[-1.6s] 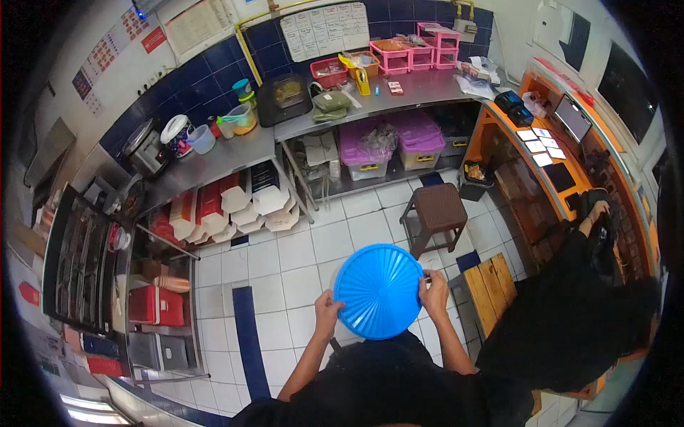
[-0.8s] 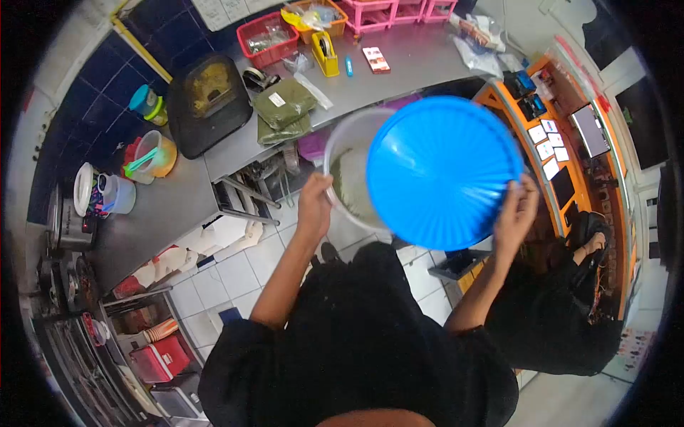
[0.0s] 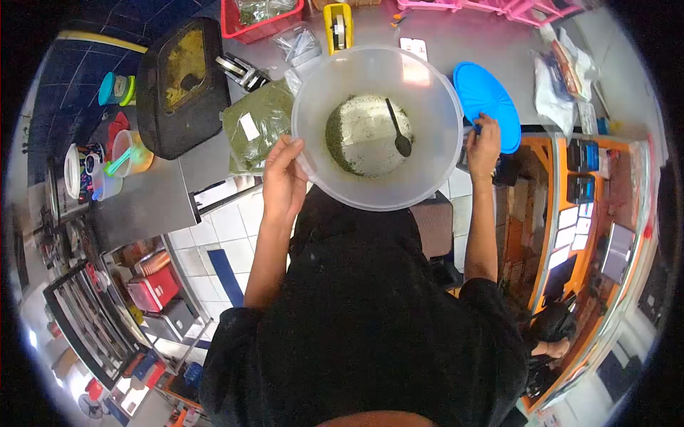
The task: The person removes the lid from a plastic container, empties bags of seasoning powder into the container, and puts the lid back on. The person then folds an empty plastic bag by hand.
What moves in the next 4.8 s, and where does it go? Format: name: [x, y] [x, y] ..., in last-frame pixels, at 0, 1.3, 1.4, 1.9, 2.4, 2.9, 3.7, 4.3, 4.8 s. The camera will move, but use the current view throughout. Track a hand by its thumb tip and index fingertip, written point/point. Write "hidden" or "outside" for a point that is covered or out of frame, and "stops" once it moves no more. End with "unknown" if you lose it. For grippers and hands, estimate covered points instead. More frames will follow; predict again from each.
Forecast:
translucent round plastic container: [376, 128] [358, 104] stops
clear bag of green seasoning powder: [256, 123] [197, 120] [177, 123] [279, 64] [304, 86] [332, 90] [366, 93] [348, 89] [363, 84]
left hand: [297, 139]/[297, 144] [174, 137]/[170, 117] [142, 162]/[142, 132] [240, 114]/[231, 38] [309, 90]/[320, 71] [326, 111]/[332, 91] [311, 113]/[313, 103] [347, 117]/[366, 82] [344, 92]/[360, 65]
right hand: [475, 129]/[479, 120] [291, 58]/[283, 34] [249, 68]/[246, 38] [305, 74]/[318, 57] [321, 76]/[335, 58] [351, 96]/[361, 79] [405, 132]/[412, 114] [381, 126]/[384, 106] [378, 124]/[396, 83]

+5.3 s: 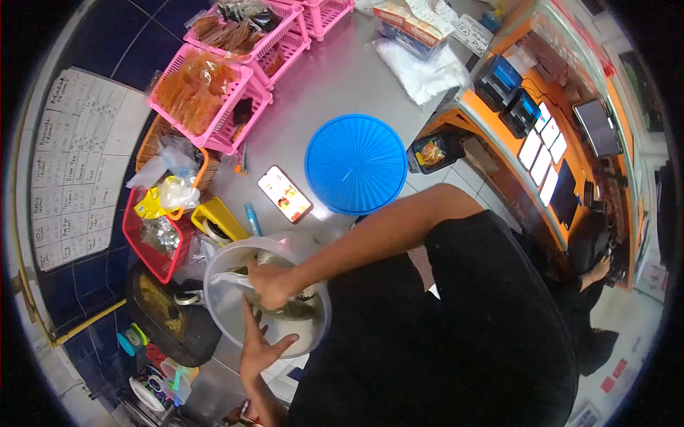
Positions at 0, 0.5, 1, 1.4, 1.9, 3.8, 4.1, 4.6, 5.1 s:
clear bag of green seasoning powder: [267, 299] [272, 302] [267, 299] [268, 308] [269, 313] hidden [261, 296] hidden hidden
printed food box in a clear plastic bag: [415, 21] [415, 21] [415, 21] [411, 17] [411, 19] hidden hidden [630, 117] [621, 111]
left hand: [293, 332]/[244, 296] [275, 310]/[254, 299] [264, 310]/[244, 291] [268, 306]/[243, 294] [270, 307]/[251, 296] unknown
right hand: [267, 304]/[259, 271] [262, 317]/[262, 298] [335, 82]/[333, 80] outside outside unknown

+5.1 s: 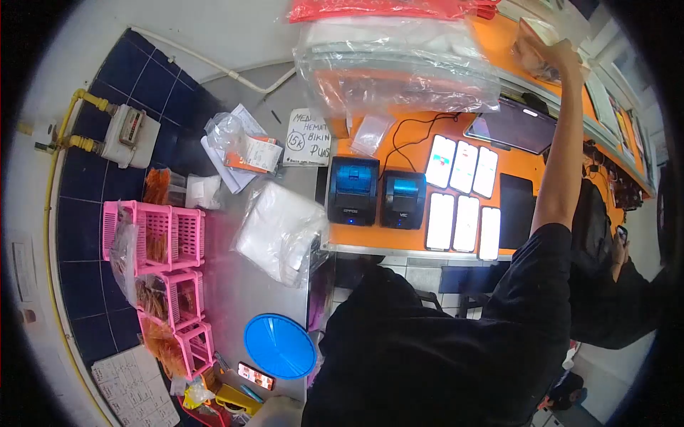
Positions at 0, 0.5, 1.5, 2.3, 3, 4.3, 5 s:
left hand: [271, 397]/[263, 396] [278, 415]/[273, 416] outside outside outside outside outside
right hand: [533, 33]/[565, 38] [555, 54]/[559, 36] outside outside outside outside outside

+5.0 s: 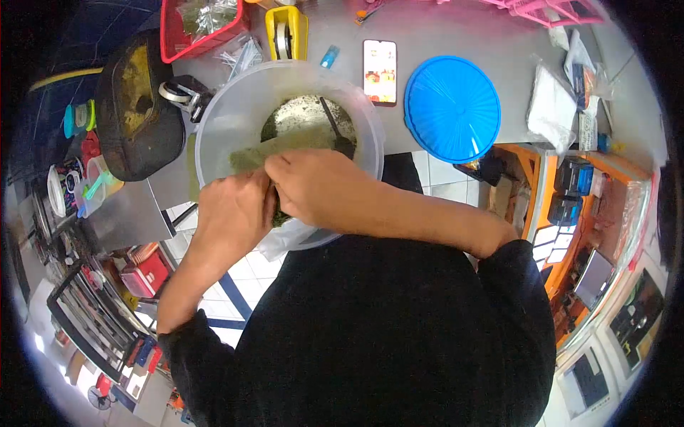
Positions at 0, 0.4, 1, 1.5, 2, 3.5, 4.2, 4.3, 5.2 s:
clear bag of green seasoning powder: [283, 165] [270, 174] [271, 169] [285, 167] [276, 149] [286, 165] [261, 175] [261, 173] [260, 183]
left hand: [266, 194]/[260, 188] [263, 204]/[255, 201] [213, 199]/[207, 223] [287, 232]/[258, 199] [294, 223]/[300, 209] [281, 200]/[285, 185] [197, 201]/[202, 194] [212, 188]/[208, 179] [242, 211]/[223, 178]
right hand: [283, 195]/[283, 178] [298, 194]/[300, 186] [330, 153]/[347, 153] [283, 184]/[301, 189] [284, 167]/[303, 193] [381, 63]/[381, 51] [329, 182]/[305, 141] [325, 186]/[303, 147] [311, 183]/[290, 144]

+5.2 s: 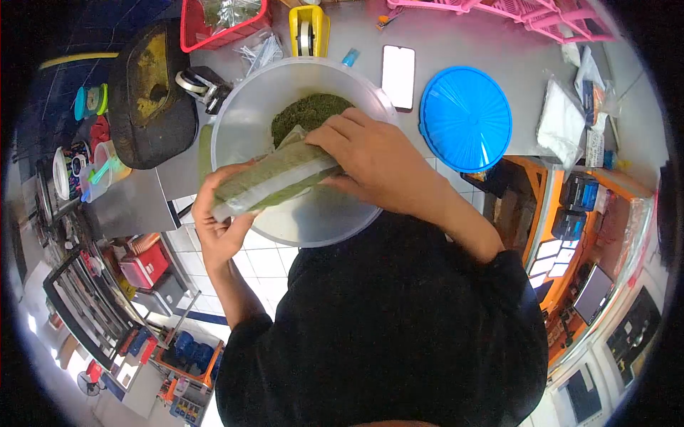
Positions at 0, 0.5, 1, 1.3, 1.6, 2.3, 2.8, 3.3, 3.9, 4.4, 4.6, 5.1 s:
clear bag of green seasoning powder: [280, 176] [273, 174] [279, 188] [284, 191] [291, 197] [301, 190] [299, 186] [294, 193] [272, 183] [268, 184] [266, 190] [264, 183]
left hand: [258, 203]/[242, 168] [254, 197]/[229, 166] [257, 211]/[246, 178] [269, 215]/[255, 181] [271, 222]/[259, 191] [263, 231]/[252, 209] [251, 221]/[241, 220] [258, 231]/[258, 210] [213, 198]/[215, 192] [206, 210]/[207, 200] [209, 217]/[213, 206] [220, 180]/[240, 163]
right hand: [331, 180]/[313, 139] [316, 182]/[306, 135] [316, 202]/[300, 164] [318, 209]/[306, 176] [329, 208]/[327, 177] [329, 212]/[327, 195] [338, 212]/[326, 196] [331, 183]/[318, 156] [325, 187]/[333, 155] [352, 190]/[336, 170] [349, 182]/[342, 166] [331, 195]/[328, 166]

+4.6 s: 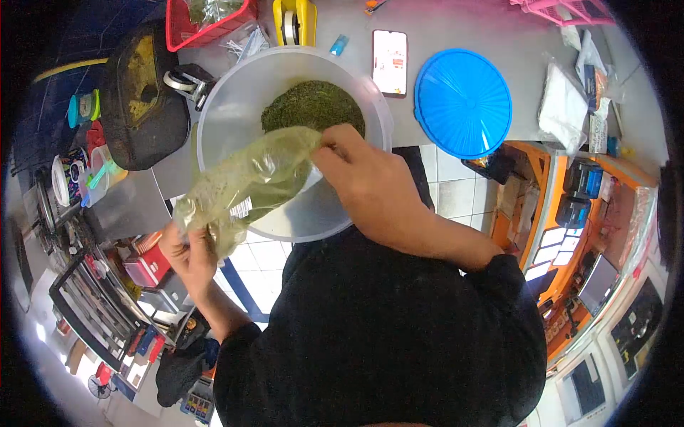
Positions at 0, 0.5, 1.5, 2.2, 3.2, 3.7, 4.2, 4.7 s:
clear bag of green seasoning powder: [249, 187] [247, 179] [243, 188] [245, 173] [231, 199] [227, 184] [245, 176] [228, 184]
left hand: [196, 216]/[200, 205] [199, 180]/[219, 161] [196, 181]/[194, 169] [166, 200]/[179, 192] [193, 243]/[194, 239] [174, 223]/[167, 212] [213, 221]/[212, 216] [165, 218]/[170, 214]
right hand: [334, 174]/[326, 157] [319, 188]/[314, 158] [326, 172]/[316, 162] [347, 121]/[341, 109] [284, 103]/[291, 95] [323, 89]/[336, 87] [321, 118]/[315, 91] [342, 102]/[336, 92]

